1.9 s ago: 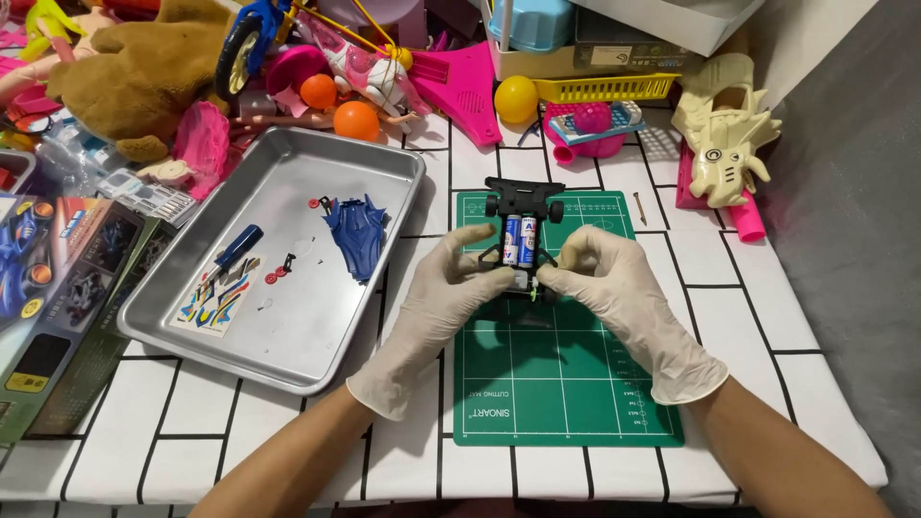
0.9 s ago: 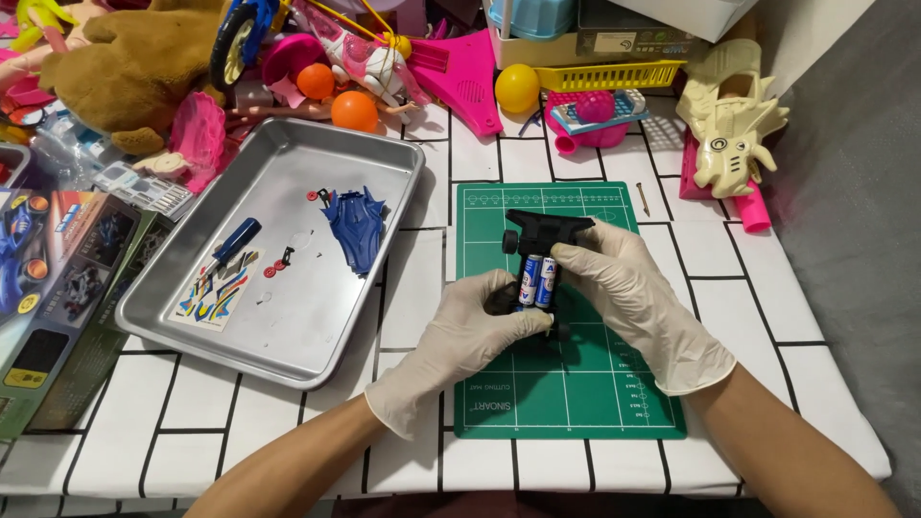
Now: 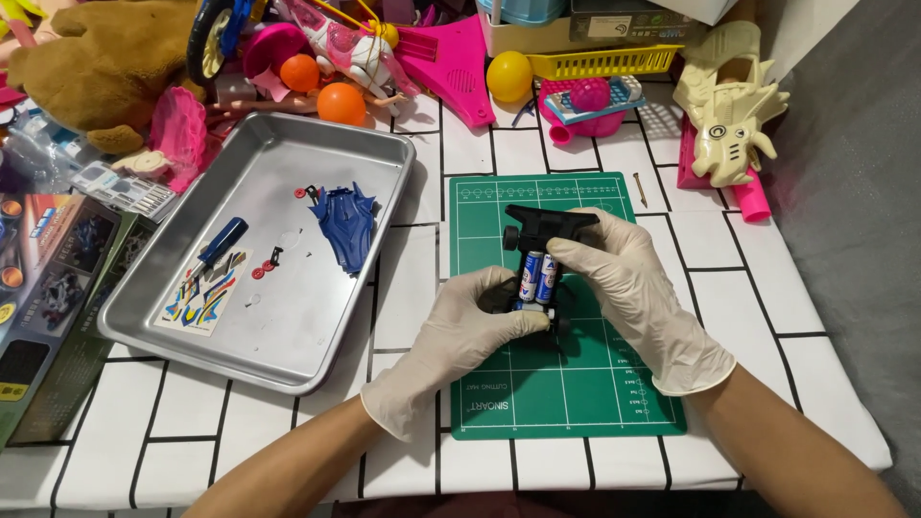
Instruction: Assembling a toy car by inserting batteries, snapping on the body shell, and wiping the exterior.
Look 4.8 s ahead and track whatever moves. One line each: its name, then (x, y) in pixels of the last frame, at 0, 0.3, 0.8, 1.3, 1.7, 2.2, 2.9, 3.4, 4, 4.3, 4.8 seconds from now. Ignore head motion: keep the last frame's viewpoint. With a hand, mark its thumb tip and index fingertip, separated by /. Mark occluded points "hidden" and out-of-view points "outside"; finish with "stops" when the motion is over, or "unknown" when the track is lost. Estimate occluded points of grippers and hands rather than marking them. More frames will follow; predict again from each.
black toy car chassis with batteries: (538, 278) (535, 278) (533, 274) (539, 272) (541, 271) (540, 269) (529, 264) (494, 231) (495, 232) (505, 238) (511, 225)
small silver motor with blue end cap: (531, 309) (532, 308) (532, 307) (533, 305) (533, 304) (533, 301) hidden hidden hidden hidden (512, 257)
left hand: (561, 318)/(540, 298) (564, 313)/(535, 303) (562, 313)/(535, 302) (566, 318)/(542, 301) (564, 326)/(539, 305) (560, 316)/(534, 302) (553, 302)/(522, 295) (528, 263)/(501, 259) (525, 256)/(505, 256) (529, 263)/(507, 267) (495, 245)/(503, 241)
right hand: (538, 245)/(545, 225) (521, 272)/(533, 237) (519, 277)/(534, 233) (505, 273)/(523, 239) (505, 270)/(526, 240) (513, 271)/(527, 239) (511, 276)/(522, 252) (500, 285)/(505, 247) (518, 259)/(511, 250) (502, 281)/(506, 256) (506, 269)/(514, 243)

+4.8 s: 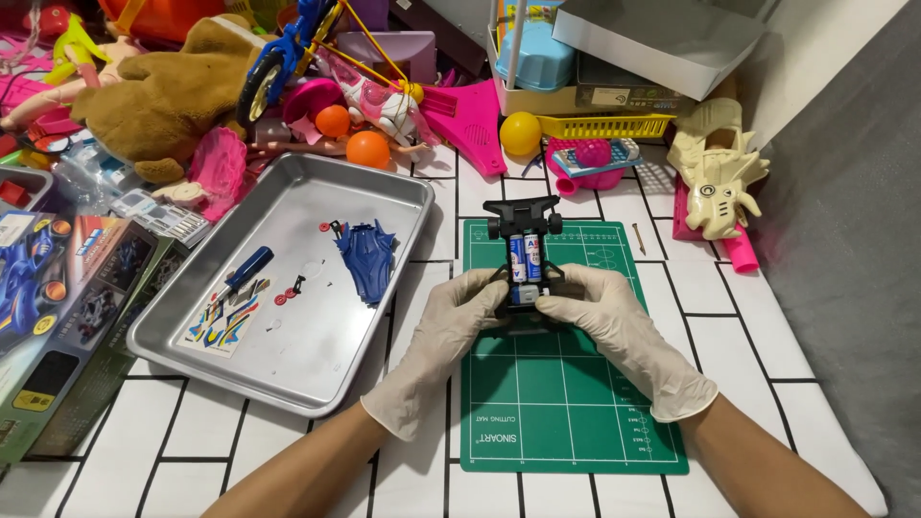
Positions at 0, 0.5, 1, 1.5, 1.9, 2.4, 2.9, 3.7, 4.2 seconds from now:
black toy car chassis with batteries: (525, 265) (506, 272) (505, 272) (510, 272) (517, 276) (516, 282) (515, 286) (513, 288) (505, 286)
small silver motor with blue end cap: (525, 294) (513, 303) (512, 303) (516, 305) (522, 309) (521, 316) (519, 318) (518, 320) hidden
left hand: (510, 282)/(516, 279) (519, 279)/(512, 272) (520, 277)/(514, 271) (520, 285)/(516, 273) (525, 326)/(532, 278) (508, 327)/(536, 299) (515, 331)/(525, 318) (524, 331)/(530, 324) (526, 314)/(527, 301)
right hand: (521, 304)/(527, 281) (527, 325)/(528, 264) (538, 296)/(534, 255) (541, 312)/(538, 289) (550, 317)/(547, 297) (544, 325)/(544, 306) (541, 325)/(544, 310) (539, 326)/(542, 312) (534, 330)/(535, 312)

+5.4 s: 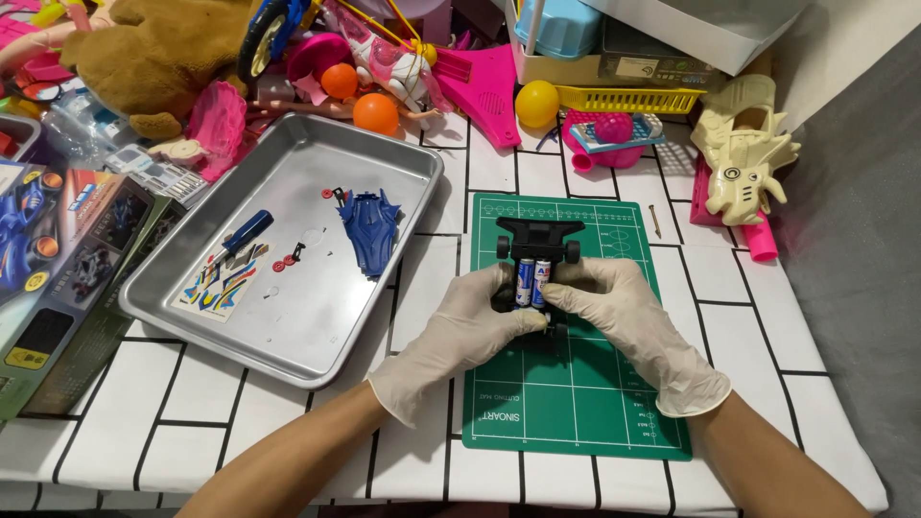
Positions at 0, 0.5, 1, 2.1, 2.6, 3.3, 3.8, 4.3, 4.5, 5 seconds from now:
black toy car chassis with batteries: (532, 283) (547, 293) (557, 287) (562, 296) stops
left hand: (562, 320)/(534, 305) (568, 332)/(541, 315) (579, 339)/(560, 295) (582, 337)/(559, 310) (584, 334)/(562, 310) (577, 335)/(555, 311) (584, 331)/(558, 314) (577, 330)/(548, 315) (582, 333)/(551, 318) (571, 330)/(540, 321)
right hand: (532, 287)/(531, 273) (531, 287)/(542, 269) (539, 281)/(556, 273) (556, 292)/(573, 276) (558, 283)/(570, 270) (545, 273)/(568, 272) (544, 281)/(563, 269) (566, 269)/(567, 261) (562, 271)/(567, 271) (563, 269)/(565, 252)

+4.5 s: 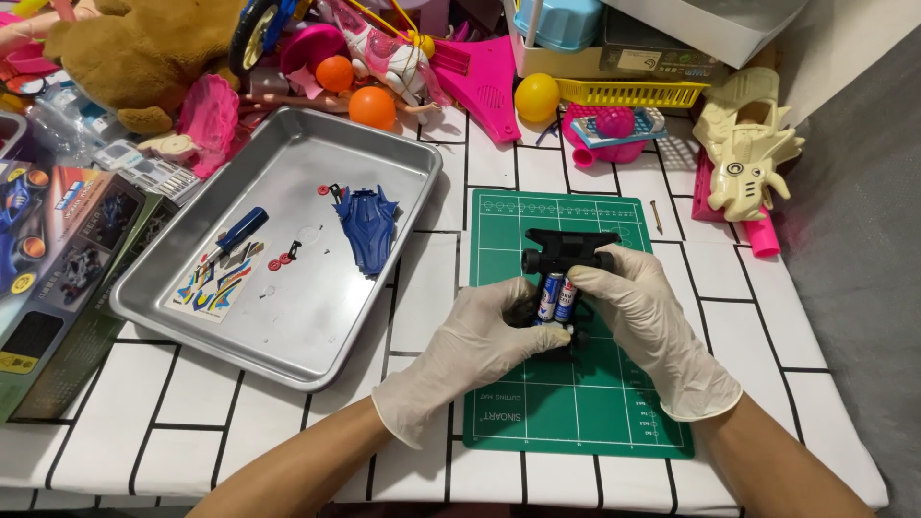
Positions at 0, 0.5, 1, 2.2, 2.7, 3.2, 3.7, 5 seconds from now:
black toy car chassis with batteries: (557, 296) (559, 294) (558, 298) (565, 299) (555, 308) (550, 305) (513, 266) (533, 286)
small silver motor with blue end cap: hidden hidden hidden (560, 332) (552, 347) (545, 347) (522, 300) hidden
left hand: (585, 334)/(553, 318) (573, 330)/(542, 321) (580, 334)/(550, 329) (590, 357)/(578, 320) (583, 332)/(567, 328) (583, 327)/(566, 327) (545, 275)/(534, 271) (549, 307)/(532, 284)
right hand: (563, 270)/(568, 269) (564, 267)/(566, 250) (557, 276)/(565, 255) (557, 270)/(564, 254) (543, 286)/(549, 269) (542, 281)/(544, 265) (518, 317)/(515, 259) (512, 317)/(507, 257)

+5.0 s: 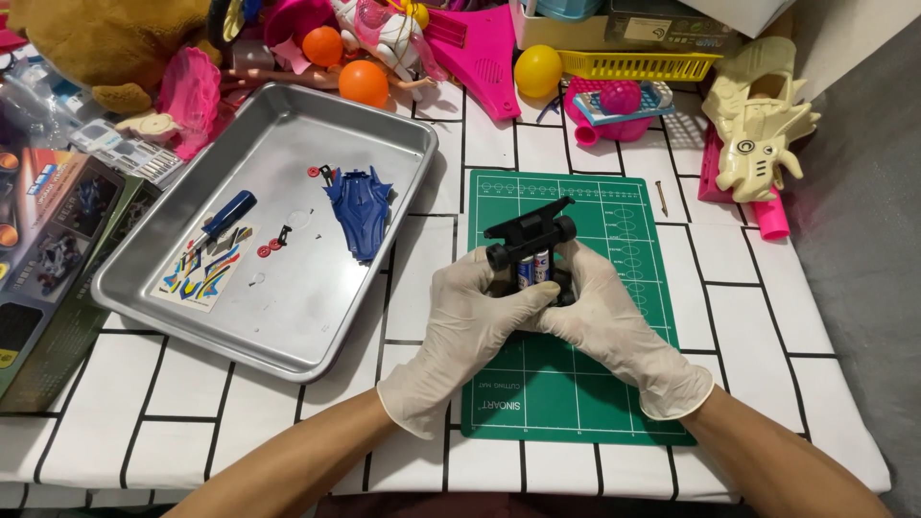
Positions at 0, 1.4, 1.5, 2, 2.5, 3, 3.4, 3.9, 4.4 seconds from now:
black toy car chassis with batteries: (534, 270) (510, 242) (503, 239) (509, 257) (522, 271) (523, 267) (521, 268) (524, 272) (523, 279)
small silver motor with blue end cap: hidden (520, 276) (515, 274) (521, 290) (526, 305) (527, 301) (523, 300) (548, 315) (562, 272)
left hand: (551, 292)/(533, 269) (540, 239)/(533, 243) (530, 234)/(527, 246) (510, 238)/(509, 273) (528, 251)/(517, 290) (526, 245)/(507, 291) (528, 249)/(515, 292) (530, 257)/(509, 294) (535, 280)/(487, 303)
right hand: (512, 304)/(507, 241) (512, 313)/(549, 206) (515, 316)/(524, 246) (532, 294)/(511, 270) (527, 312)/(522, 288) (524, 329)/(537, 318) (531, 297)/(521, 282) (545, 311)/(548, 298) (563, 277)/(563, 253)

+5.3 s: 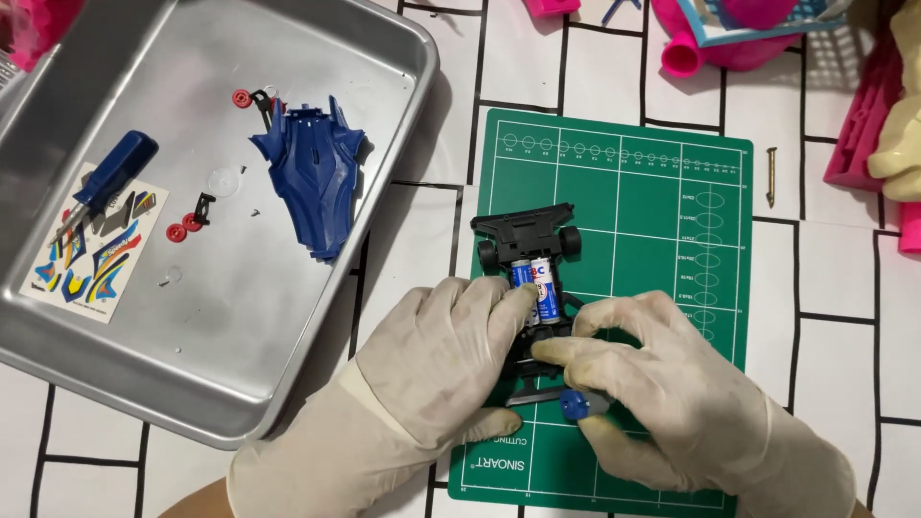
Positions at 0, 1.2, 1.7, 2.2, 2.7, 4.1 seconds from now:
small silver motor with blue end cap: (581, 404) (554, 422) (603, 403) (571, 414) (580, 395) (597, 406)
left hand: (508, 435)/(519, 301) (485, 437)/(527, 300) (493, 419)/(526, 289) (495, 417)/(521, 301) (501, 427)/(541, 288) (579, 414)/(599, 397)
right hand: (584, 404)/(562, 378) (554, 436)/(555, 400) (608, 400)/(596, 395) (579, 409)/(566, 399) (574, 391)/(580, 383) (574, 395)/(598, 383)

